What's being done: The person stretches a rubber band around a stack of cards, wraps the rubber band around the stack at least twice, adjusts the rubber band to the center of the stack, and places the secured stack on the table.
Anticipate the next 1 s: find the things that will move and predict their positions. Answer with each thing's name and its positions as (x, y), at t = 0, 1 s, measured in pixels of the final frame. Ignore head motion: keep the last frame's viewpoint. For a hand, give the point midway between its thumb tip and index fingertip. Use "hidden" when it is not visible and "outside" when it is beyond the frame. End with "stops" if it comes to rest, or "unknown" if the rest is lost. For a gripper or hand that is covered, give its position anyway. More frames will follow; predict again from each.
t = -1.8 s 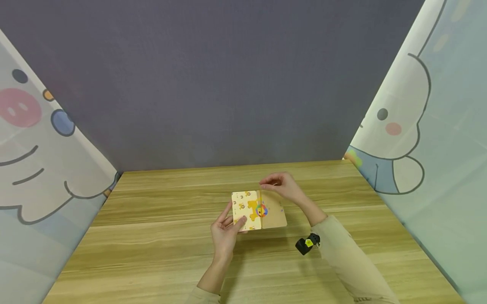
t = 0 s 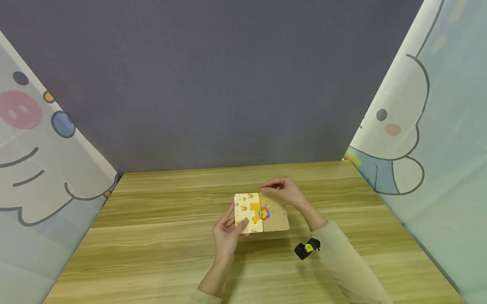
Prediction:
thin yellow rubber band: (266, 207) (281, 207)
right hand: (262, 190) (283, 199)

